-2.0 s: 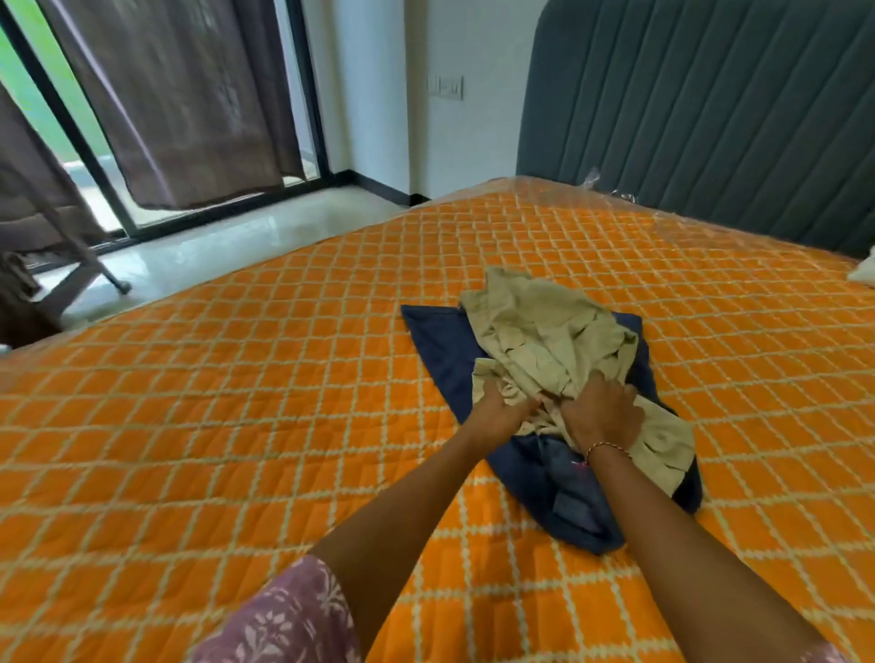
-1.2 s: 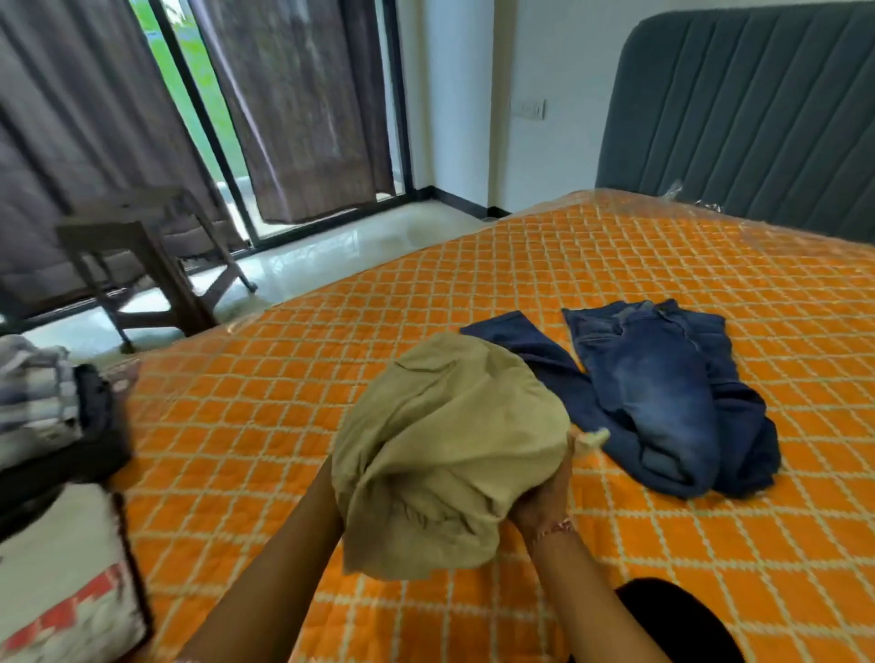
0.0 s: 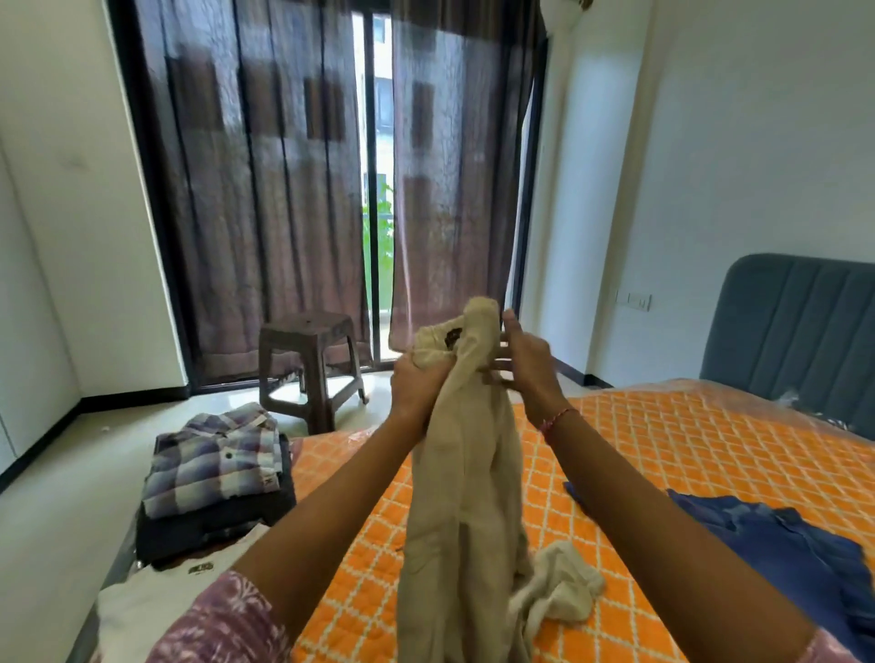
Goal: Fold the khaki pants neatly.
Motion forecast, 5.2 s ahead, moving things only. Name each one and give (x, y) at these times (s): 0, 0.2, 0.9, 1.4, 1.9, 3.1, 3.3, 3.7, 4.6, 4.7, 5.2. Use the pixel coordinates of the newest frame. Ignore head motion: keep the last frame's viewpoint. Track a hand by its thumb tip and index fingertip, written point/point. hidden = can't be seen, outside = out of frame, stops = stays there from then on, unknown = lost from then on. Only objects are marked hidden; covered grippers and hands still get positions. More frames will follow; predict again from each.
khaki cargo pants: (465, 492) (454, 486) (521, 453) (509, 436) (512, 441) (497, 471) (506, 481) (492, 395) (496, 413) (511, 408) (494, 429)
left hand: (462, 354)/(445, 352) (477, 356)/(443, 337) (514, 434)/(485, 364) (425, 367)/(416, 359) (409, 313)/(416, 319) (451, 433)/(461, 437) (456, 402)/(465, 398) (461, 297)/(463, 270) (442, 293)/(439, 295) (456, 272)/(456, 284) (438, 287)/(444, 276)
right hand: (486, 314)/(481, 351) (484, 339)/(483, 342) (569, 253)/(558, 263) (612, 282)/(603, 293) (637, 270)/(636, 305) (511, 323)/(509, 329) (556, 326)/(543, 334) (605, 334)/(551, 357) (586, 296)/(576, 308) (586, 270)/(572, 290) (595, 294)/(576, 307)

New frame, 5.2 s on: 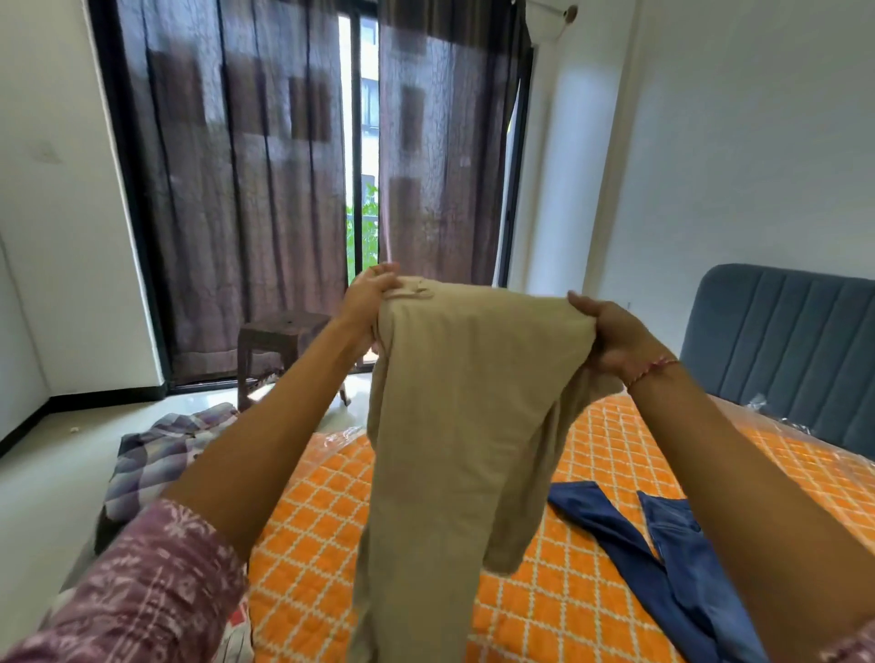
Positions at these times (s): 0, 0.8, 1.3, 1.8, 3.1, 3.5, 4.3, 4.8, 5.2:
khaki cargo pants: (458, 431) (502, 461) (472, 469) (474, 432) (456, 469) (450, 448) (438, 484) (396, 478) (388, 482)
left hand: (406, 290)/(411, 280) (410, 346)/(447, 362) (431, 314)/(435, 323) (419, 328)/(426, 330) (390, 349)/(401, 348) (384, 312)/(381, 307) (432, 341)/(440, 336) (377, 319)/(389, 328) (335, 352)/(327, 360)
right hand: (558, 300)/(540, 312) (540, 292)/(522, 330) (549, 308)/(523, 329) (511, 320)/(498, 331) (506, 323)/(504, 315) (516, 315)/(512, 311) (464, 292)/(466, 289) (484, 356)/(484, 354) (447, 366)/(451, 356)

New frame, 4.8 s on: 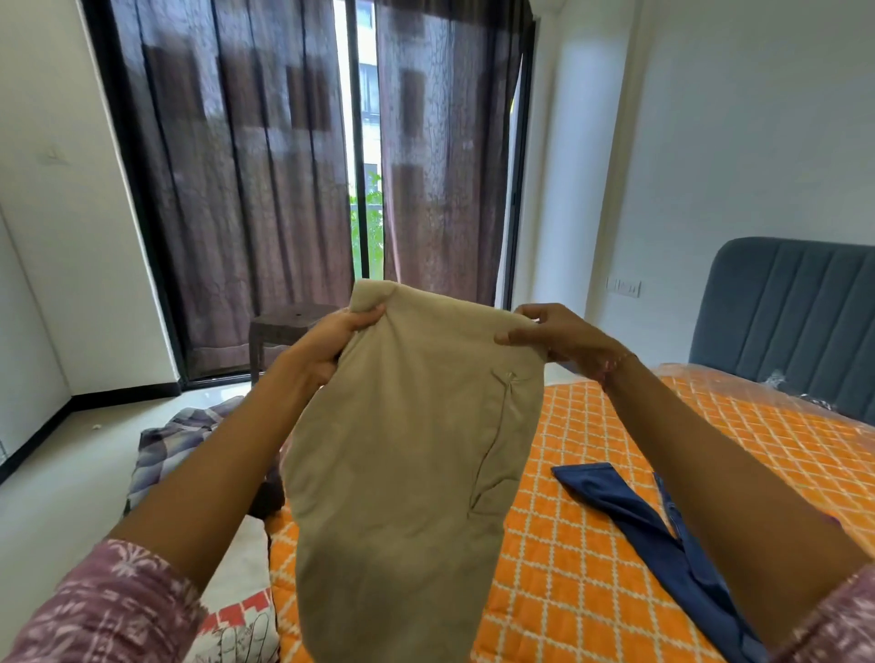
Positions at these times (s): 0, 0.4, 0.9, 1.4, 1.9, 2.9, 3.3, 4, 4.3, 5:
khaki cargo pants: (410, 465) (402, 469) (405, 362) (419, 574) (419, 587) (432, 624) (428, 600) (435, 603) (428, 610) (436, 624)
left hand: (385, 307)/(397, 315) (344, 341)/(337, 350) (355, 291)/(362, 288) outside outside/(345, 655) (400, 526)/(385, 518) (410, 512)/(413, 510) (423, 492)/(425, 486) (421, 489)/(417, 483) (441, 546)/(432, 517)
right hand: (494, 340)/(494, 337) (457, 351)/(461, 341) (469, 288)/(453, 272) outside/(480, 645) outside (456, 493)/(464, 502) (463, 506)/(450, 506) (464, 493)/(458, 492) (453, 494)/(462, 502) (446, 534)/(453, 512)

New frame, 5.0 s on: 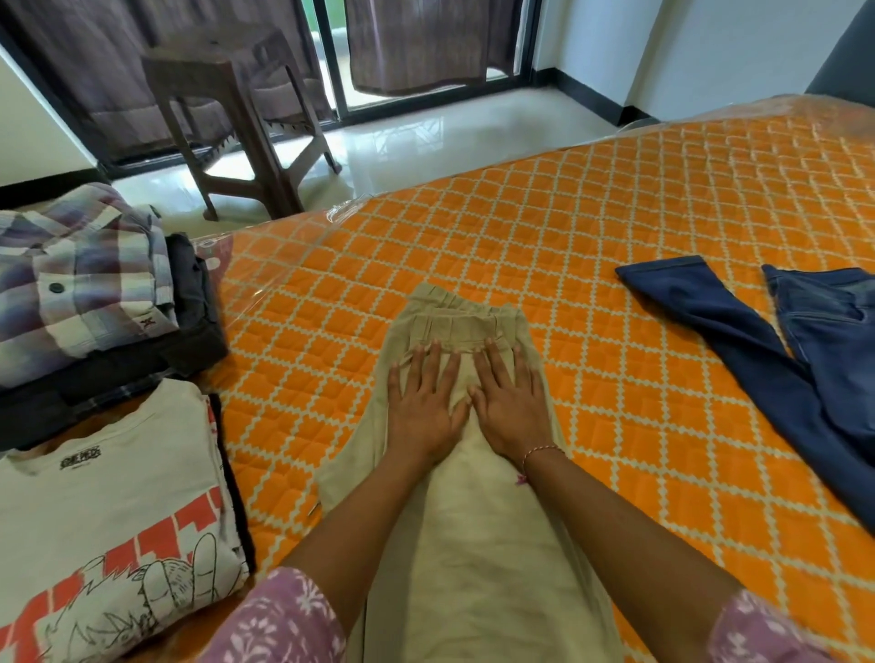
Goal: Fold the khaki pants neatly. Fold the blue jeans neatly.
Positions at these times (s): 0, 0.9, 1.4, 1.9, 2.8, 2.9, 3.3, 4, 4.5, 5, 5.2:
khaki cargo pants: (465, 492) (460, 519) (460, 515) outside (497, 500) (478, 498) (474, 493) (493, 485) (360, 409) (341, 414) (348, 412)
left hand: (465, 399)/(450, 356) outside/(441, 628) outside outside (470, 429)/(455, 377) (503, 465)/(499, 424) (504, 458)/(498, 411) (444, 498)/(422, 469) (281, 431)/(233, 394) (407, 435)/(376, 371) (554, 442)/(534, 380)
right hand: (473, 384)/(480, 348) (517, 639)/(540, 548) outside/(509, 660) outside (565, 435)/(580, 406) (517, 452)/(521, 420) (507, 451)/(516, 407) (570, 486)/(578, 482) (441, 384)/(459, 370) (564, 420)/(570, 385) (682, 456)/(683, 419)

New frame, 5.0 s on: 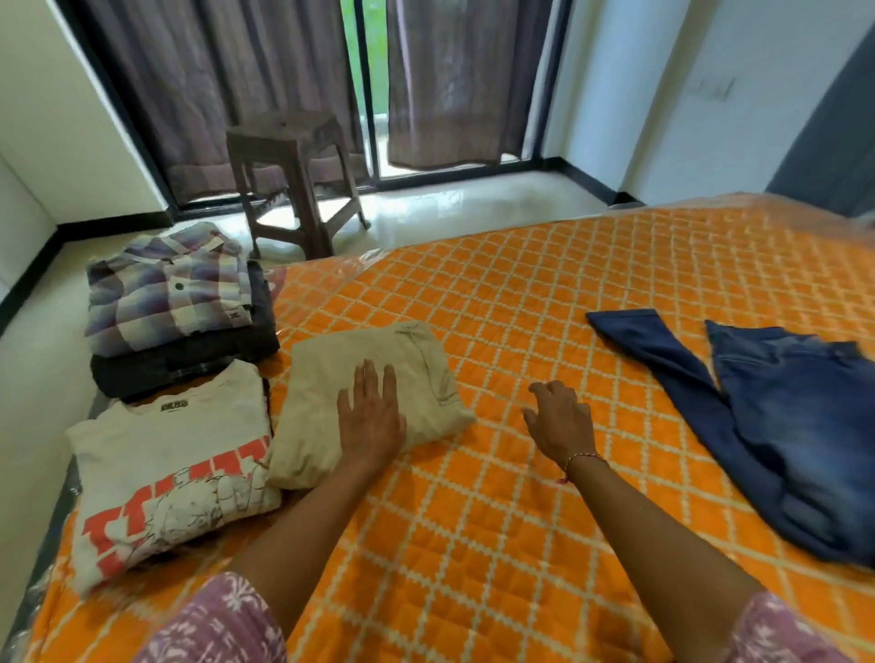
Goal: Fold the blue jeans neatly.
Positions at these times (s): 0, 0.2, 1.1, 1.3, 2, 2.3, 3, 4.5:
khaki cargo pants: (362, 396) (390, 394) stops
blue jeans: (779, 424) (779, 424) (706, 442) (606, 455) (575, 468) (589, 452) (600, 401) (608, 365)
left hand: (411, 406)/(393, 358) (518, 419)/(507, 374) (706, 438)/(687, 396) (640, 468)/(628, 410) (553, 370)/(510, 359) (541, 339)/(535, 342) (484, 228)/(489, 228) (690, 45)/(731, 29)
right hand: (528, 408)/(536, 384) (612, 437)/(616, 413) (676, 481)/(656, 474) (600, 526)/(600, 533) (706, 393)/(710, 410) (722, 366)/(719, 372) (835, 275)/(820, 289) (756, 1)/outside

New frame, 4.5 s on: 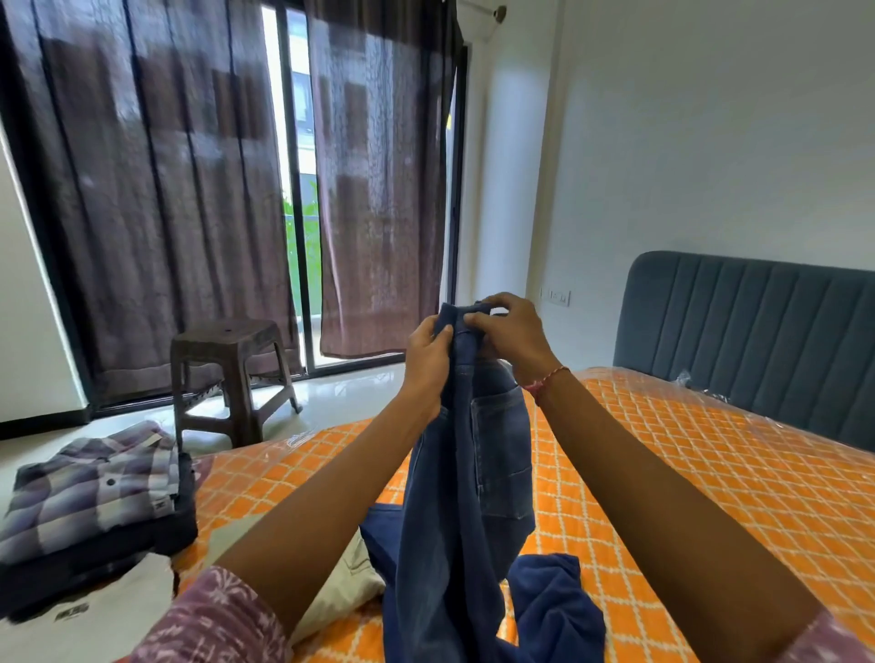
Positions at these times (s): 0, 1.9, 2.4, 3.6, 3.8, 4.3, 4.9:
blue jeans: (465, 506) (491, 415) (463, 447) (446, 461) (445, 460) (433, 476) (456, 453)
left hand: (450, 327)/(465, 322) (453, 367)/(468, 357) (408, 342)/(413, 337) (391, 324)/(396, 318) (399, 322)/(403, 313) (387, 332)/(392, 324) (395, 325)/(410, 328)
right hand: (466, 316)/(473, 307) (544, 312)/(520, 309) (534, 341)/(533, 346) (529, 351)/(504, 368) (530, 380)/(525, 411) (508, 410)/(495, 407) (532, 317)/(517, 332)

